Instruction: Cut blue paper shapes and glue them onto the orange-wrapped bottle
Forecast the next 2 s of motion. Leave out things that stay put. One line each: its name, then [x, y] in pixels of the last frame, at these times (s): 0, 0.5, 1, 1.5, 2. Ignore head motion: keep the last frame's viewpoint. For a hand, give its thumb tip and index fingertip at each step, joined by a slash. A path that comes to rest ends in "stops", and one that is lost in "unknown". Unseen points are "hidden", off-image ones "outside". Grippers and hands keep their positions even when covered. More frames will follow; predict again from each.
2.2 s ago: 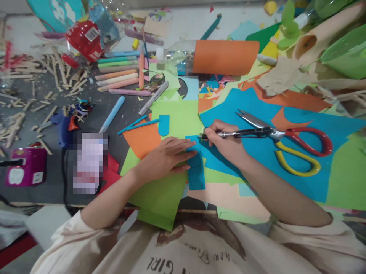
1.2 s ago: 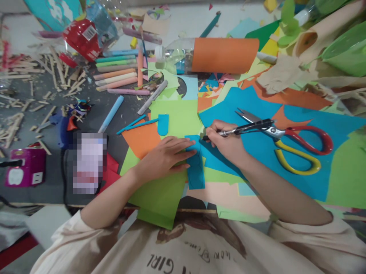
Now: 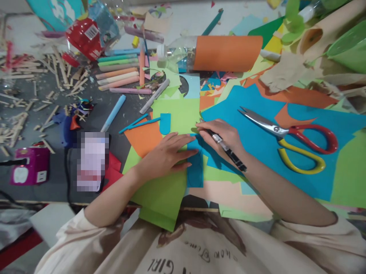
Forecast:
blue paper strip with drawn outline: [195, 161] [193, 157] [187, 148] [190, 117] [192, 119]
black pen: [224, 148] [209, 150] [226, 146] [223, 136] [210, 127]
left hand: [190, 162]/[195, 152] [187, 156]/[193, 149] [187, 151]/[193, 132] [187, 122]/[175, 132] [200, 140]/[184, 148]
right hand: [200, 132]/[194, 133] [197, 140]/[187, 132] [203, 131]/[204, 123] [214, 120]/[207, 113] [196, 141]/[202, 150]

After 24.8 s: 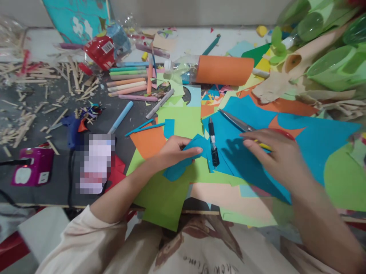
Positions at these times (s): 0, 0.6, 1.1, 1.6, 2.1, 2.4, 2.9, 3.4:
blue paper strip with drawn outline: [186, 157] [195, 143] [192, 134] [194, 123] [193, 128] [198, 125] [185, 145] [174, 137]
left hand: [207, 150]/[188, 160] [195, 141]/[190, 139] [185, 123]/[182, 113] [198, 138]/[193, 122] [201, 145]/[192, 113] [201, 142]/[189, 114] [210, 151]/[200, 163] [199, 135]/[197, 147]
right hand: [245, 141]/[239, 140] [218, 135]/[220, 140] [208, 144]/[213, 152] [207, 143]/[210, 149] [206, 146]/[207, 151] [209, 144]/[212, 150] [216, 142]/[214, 149] [232, 134]/[228, 132]

